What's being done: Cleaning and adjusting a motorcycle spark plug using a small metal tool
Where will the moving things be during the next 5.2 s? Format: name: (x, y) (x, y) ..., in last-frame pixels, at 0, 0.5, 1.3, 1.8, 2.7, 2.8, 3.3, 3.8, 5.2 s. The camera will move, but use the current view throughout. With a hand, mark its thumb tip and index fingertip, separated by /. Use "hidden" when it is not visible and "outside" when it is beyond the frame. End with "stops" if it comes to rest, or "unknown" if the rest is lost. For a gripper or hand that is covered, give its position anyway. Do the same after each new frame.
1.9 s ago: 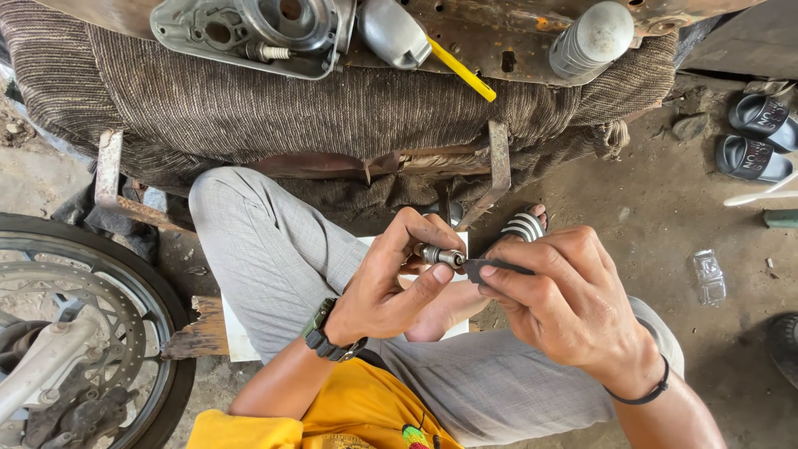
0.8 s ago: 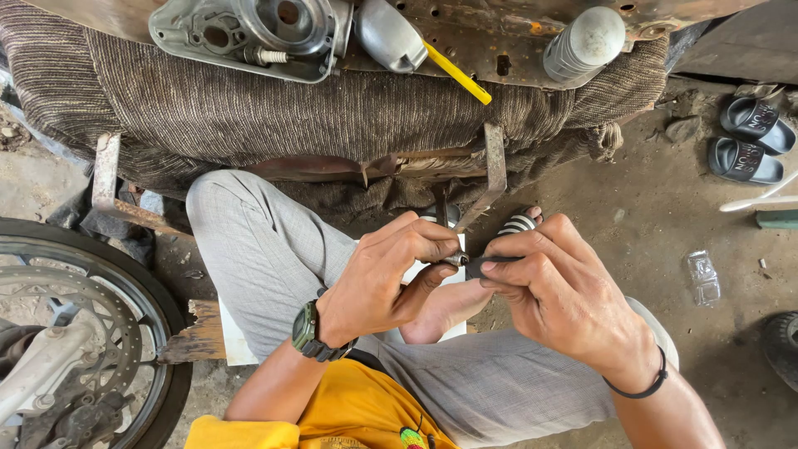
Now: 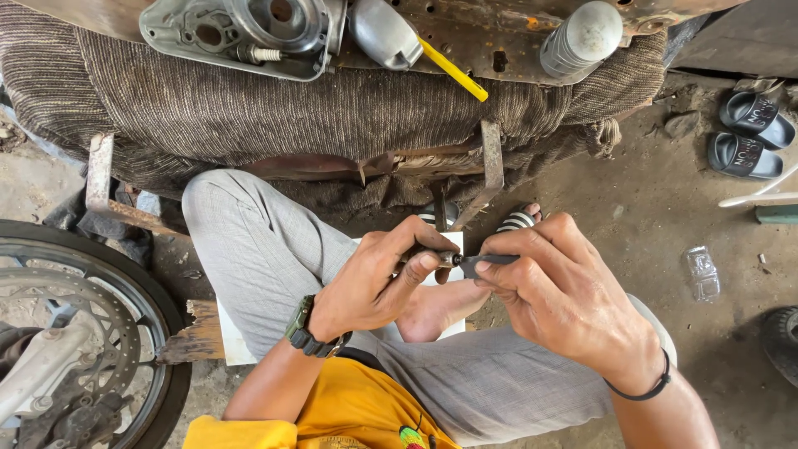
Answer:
spark plug with white insulator: (440, 258) (440, 254) (440, 250) (440, 255) (441, 247) (441, 245) (442, 243) (438, 243) (437, 237)
thin flat metal blade: (490, 262) (490, 259) (481, 259) (495, 258) (488, 249) (489, 248) (478, 252) (480, 248) (488, 229)
left hand: (437, 262)/(445, 251) (448, 268)/(437, 252) (442, 261)/(436, 249) (440, 261)/(433, 258) (449, 253)/(446, 244) (450, 256)/(447, 242) (453, 251)/(437, 250) stops
right hand: (496, 271)/(492, 273) (489, 269)/(496, 269) (488, 265)/(495, 260) (504, 271)/(485, 263) (505, 262)/(494, 260) (496, 259)/(499, 259) (482, 258)/(497, 257) (490, 252)/(498, 246) (486, 245)/(498, 247)

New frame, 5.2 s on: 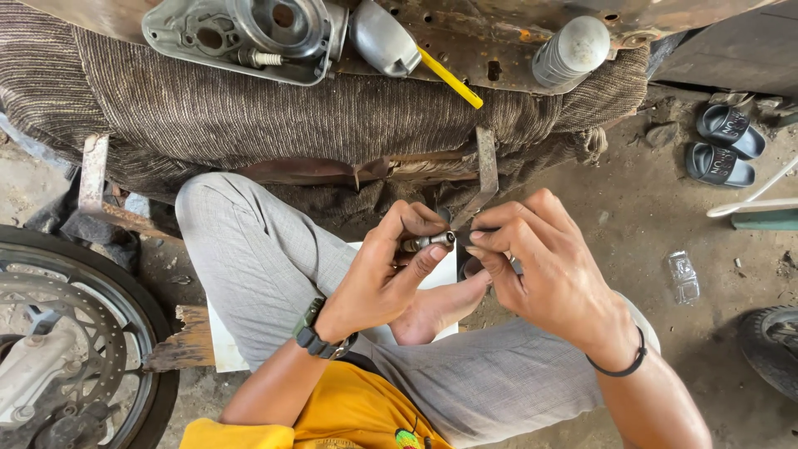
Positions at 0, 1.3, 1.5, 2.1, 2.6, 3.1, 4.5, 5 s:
spark plug with white insulator: (430, 241) (428, 229) (431, 232) (432, 237) (435, 237) (436, 238) (418, 186) (459, 154)
thin flat metal blade: (480, 232) (474, 229) (472, 229) (468, 232) (473, 235) (462, 236) (460, 203) (519, 164)
left hand: (444, 252)/(430, 243) (417, 226)/(422, 224) (419, 225)/(423, 226) (419, 230)/(424, 233) (426, 239)/(429, 229) (429, 244)/(425, 235) (397, 179)/(413, 172) (410, 169)/(430, 154)
right hand: (479, 248)/(490, 249) (474, 235)/(490, 224) (473, 233)/(488, 224) (470, 242)/(482, 237) (471, 242)/(490, 238) (467, 243)/(480, 247) (440, 225)/(454, 190) (474, 163)/(486, 144)

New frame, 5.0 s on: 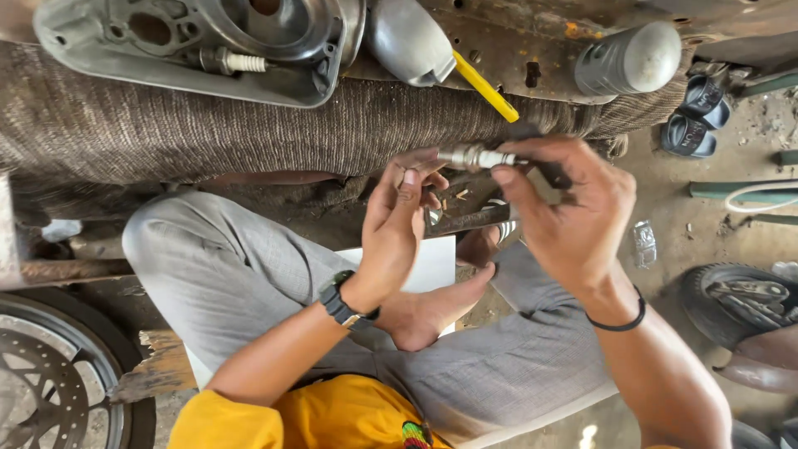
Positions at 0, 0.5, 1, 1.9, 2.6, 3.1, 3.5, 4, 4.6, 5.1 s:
spark plug with white insulator: (478, 158) (457, 150) (462, 139) (490, 136) (493, 153) (505, 164) (499, 137) (473, 144) (494, 168) (493, 173)
thin flat metal blade: (551, 173) (496, 165) (497, 152) (530, 154) (541, 162) (552, 172) (562, 181) (576, 194) (550, 203) (547, 193)
left hand: (418, 176)/(439, 155) (410, 210)/(414, 203) (396, 194)/(408, 200) (370, 184)/(391, 183) (394, 198)/(377, 168) (502, 195)/(528, 138) (522, 146)/(542, 129) (492, 157)/(504, 139) (494, 180)/(515, 168) (493, 187)/(508, 181)
right hand: (496, 169)/(512, 148) (452, 161)/(468, 138) (459, 146)/(474, 125) (480, 141)/(494, 123) (492, 165)/(502, 135) (541, 142)/(519, 153) (545, 146)/(532, 124) (577, 199)/(611, 195) (536, 210)/(568, 188) (537, 208)/(564, 199)

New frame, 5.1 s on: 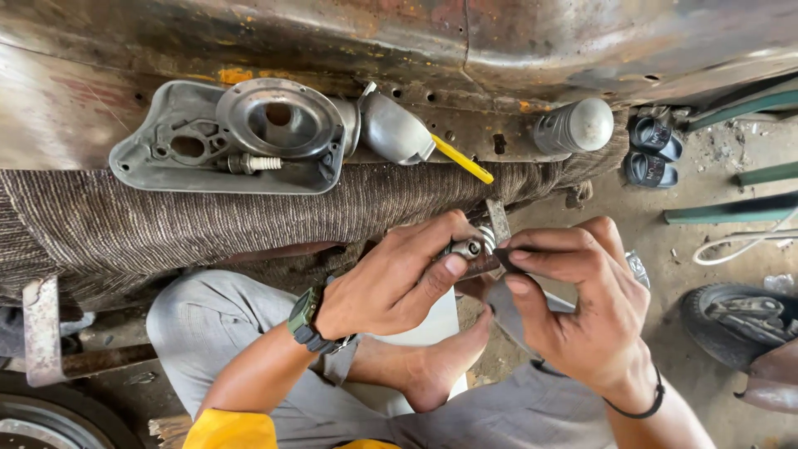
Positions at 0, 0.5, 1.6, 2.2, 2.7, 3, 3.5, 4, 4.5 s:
spark plug with white insulator: (464, 249) (469, 260) (459, 247) (433, 246) (439, 256) (432, 241) (450, 232) (456, 240) (457, 248)
thin flat metal blade: (510, 259) (506, 272) (510, 267) (517, 261) (525, 258) (563, 243) (517, 216) (529, 234) (515, 244)
left hand: (465, 263)/(478, 253) (465, 270)/(486, 257) (456, 255)/(480, 242) (466, 256)/(467, 250) (467, 263)/(469, 250) (464, 245)/(462, 239) (464, 250)/(463, 231) (461, 256)/(475, 238) (464, 258)/(474, 246)
right hand: (504, 271)/(524, 263) (502, 282)/(515, 271) (495, 277)/(519, 254) (493, 272)/(513, 245) (529, 271)/(561, 274) (561, 250)/(593, 262) (526, 234)/(532, 227) (518, 243)/(518, 228) (504, 256)/(508, 227)

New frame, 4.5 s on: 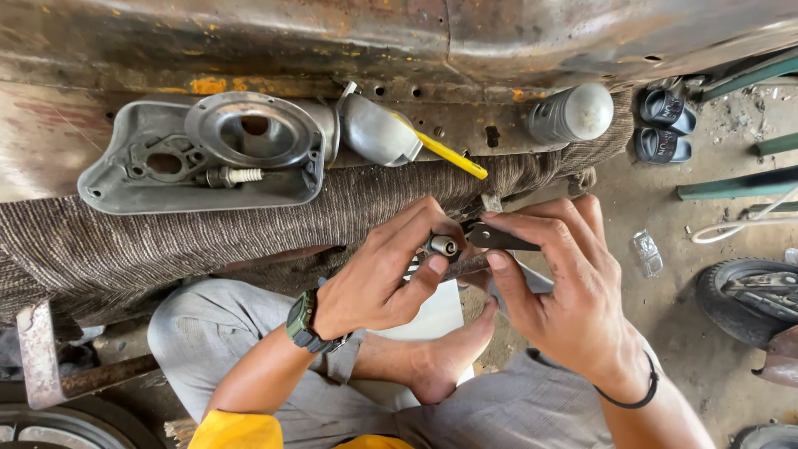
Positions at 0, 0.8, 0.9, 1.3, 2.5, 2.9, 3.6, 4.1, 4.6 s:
thin flat metal blade: (501, 238) (494, 248) (497, 242) (505, 241) (491, 243) (484, 239) (482, 248) (504, 245) (485, 247)
left hand: (447, 256)/(459, 243) (449, 259)/(460, 231) (452, 256)/(461, 224) (452, 251)/(459, 221) (450, 249)/(460, 220) (458, 258)/(459, 227) stops
right hand: (491, 251)/(493, 221) (484, 256)/(488, 233) (488, 250)/(494, 229) (495, 246)/(513, 236) (483, 259)/(497, 259) (475, 257)/(494, 257) (478, 264)/(491, 255) (493, 254)/(516, 254) (480, 260)/(501, 259)

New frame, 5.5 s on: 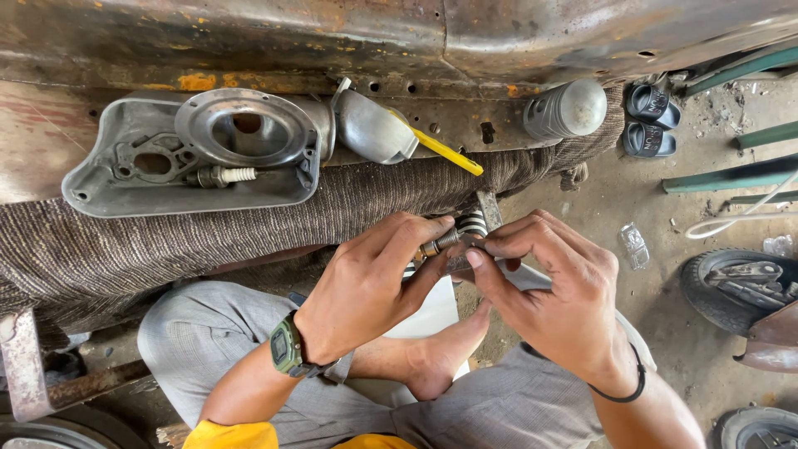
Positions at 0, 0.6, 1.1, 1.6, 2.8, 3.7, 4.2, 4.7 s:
left hand: (442, 260)/(444, 226) (442, 261)/(444, 224) (440, 259)/(441, 225) (446, 259)/(442, 227) (448, 264)/(439, 241) (448, 266)/(446, 246) (446, 263)/(447, 251) (443, 257)/(432, 267)

